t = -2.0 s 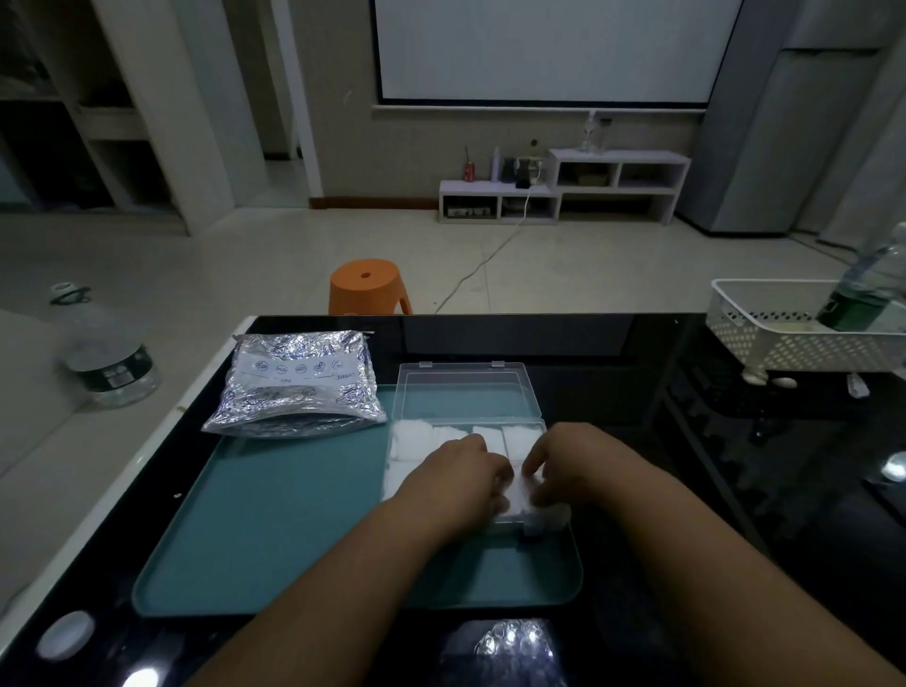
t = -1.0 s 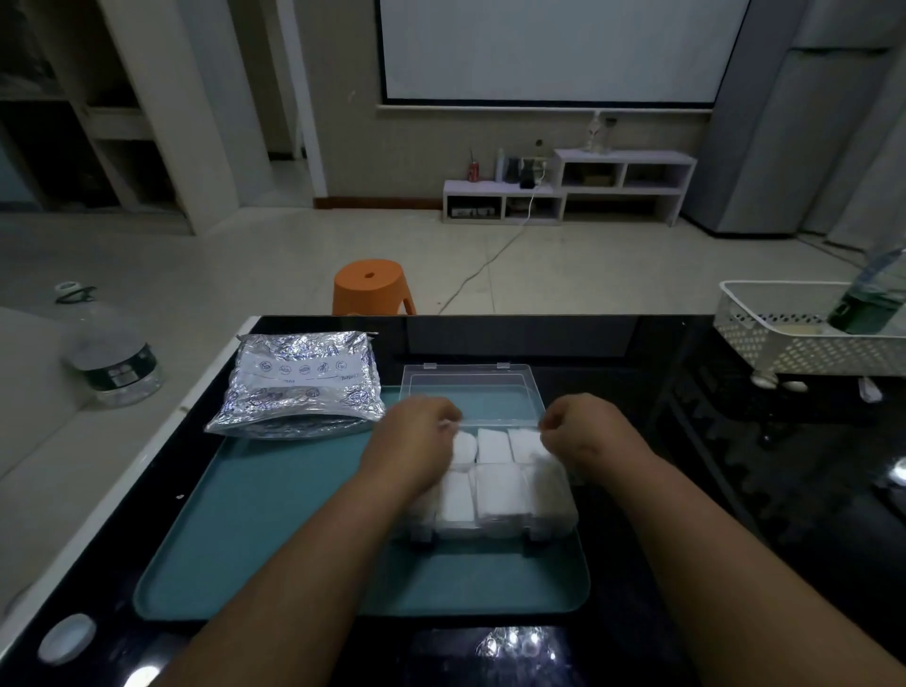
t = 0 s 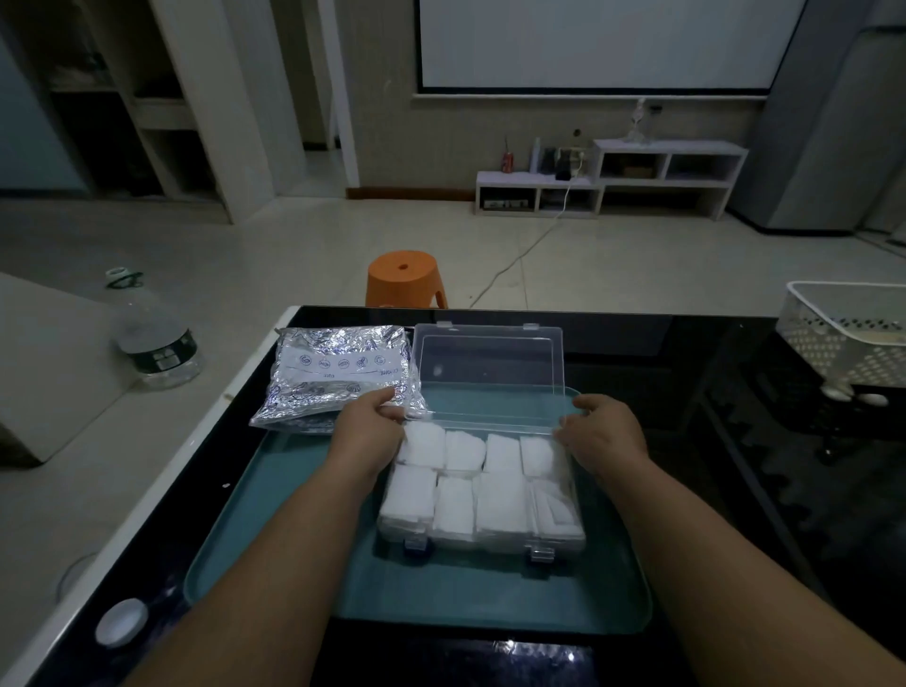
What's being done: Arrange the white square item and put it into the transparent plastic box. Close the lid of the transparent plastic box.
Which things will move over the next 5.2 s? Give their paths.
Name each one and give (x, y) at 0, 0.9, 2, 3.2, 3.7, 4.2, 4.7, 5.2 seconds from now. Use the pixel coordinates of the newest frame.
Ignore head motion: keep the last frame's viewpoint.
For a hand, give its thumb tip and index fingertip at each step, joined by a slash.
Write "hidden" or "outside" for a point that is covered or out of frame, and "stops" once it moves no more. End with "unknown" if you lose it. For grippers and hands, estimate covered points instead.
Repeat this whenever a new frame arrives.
transparent plastic box with hinged lid: (483, 465) (476, 454) (477, 459) (474, 454) stops
left hand: (389, 436)/(394, 391) (380, 373)/(404, 398) (415, 482)/(423, 418) (443, 509)/(415, 429) (448, 502)/(417, 430) (421, 500)/(425, 426) (422, 495)/(426, 427) (417, 490)/(427, 432)
right hand: (559, 426)/(573, 402) (570, 370)/(554, 382) (537, 478)/(523, 413) (522, 502)/(524, 447) (509, 510)/(520, 458) (529, 494)/(531, 463) (534, 491)/(532, 463) (535, 502)/(531, 467)

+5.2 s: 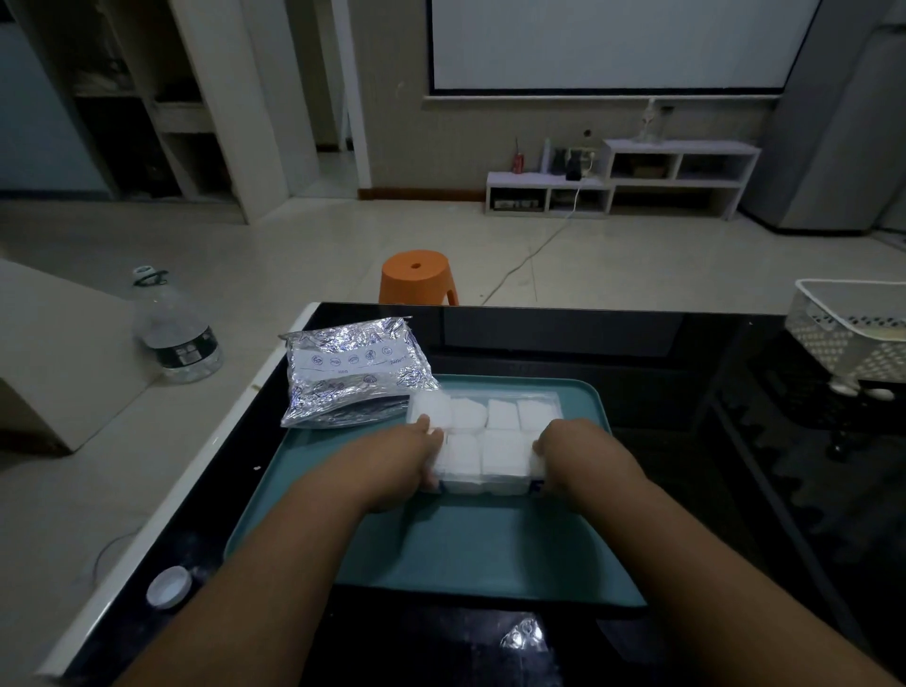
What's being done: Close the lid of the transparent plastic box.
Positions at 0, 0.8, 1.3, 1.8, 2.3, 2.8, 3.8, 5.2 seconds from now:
transparent plastic box with hinged lid: (484, 442) (484, 441) (484, 441) (490, 435) (492, 434) (520, 419) (534, 419) hidden
silver foil bag: (358, 371) (358, 371) (358, 371) (358, 371) (358, 371) (358, 371) (389, 359) (503, 377)
left hand: (437, 472)/(445, 420) (454, 497)/(443, 435) (447, 479)/(438, 439) (429, 461)/(451, 425) (442, 434)/(444, 421) (434, 447)/(442, 449) (384, 399)/(380, 362) (427, 367)/(419, 357)
right hand: (548, 486)/(544, 454) (553, 475)/(545, 459) (551, 477)/(546, 460) (554, 474)/(551, 458) (546, 465)/(551, 447) (510, 441)/(513, 428) (515, 424)/(507, 396) (565, 334)/(574, 337)

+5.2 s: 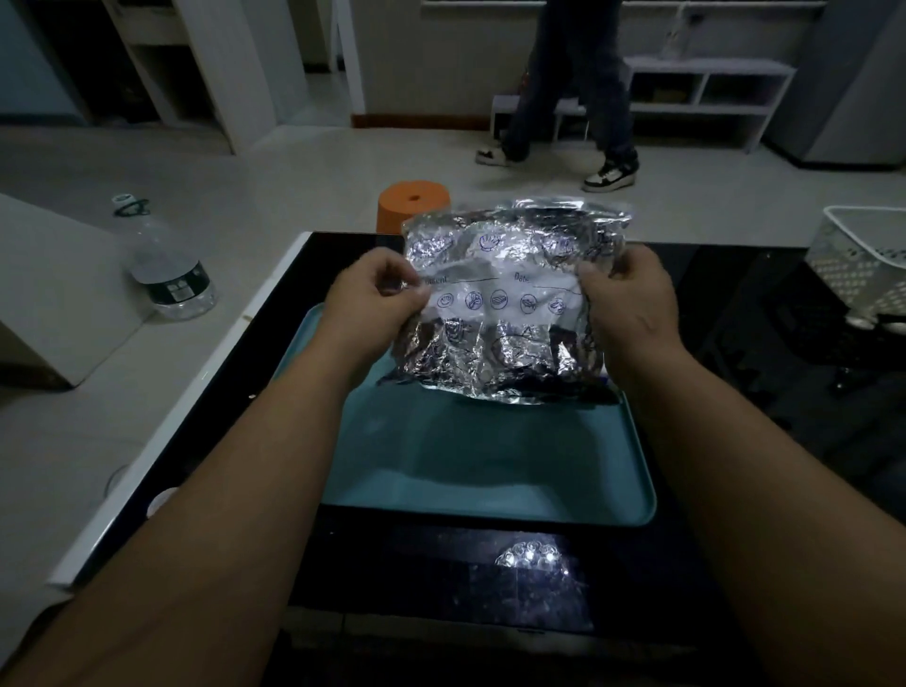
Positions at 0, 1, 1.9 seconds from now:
silver foil bag: (507, 302) (482, 276) (371, 287)
left hand: (425, 291)/(416, 279) (406, 326)/(402, 240) (290, 330)/(290, 290)
right hand: (575, 255)/(586, 258) (583, 330)/(566, 271) (425, 330)/(424, 309)

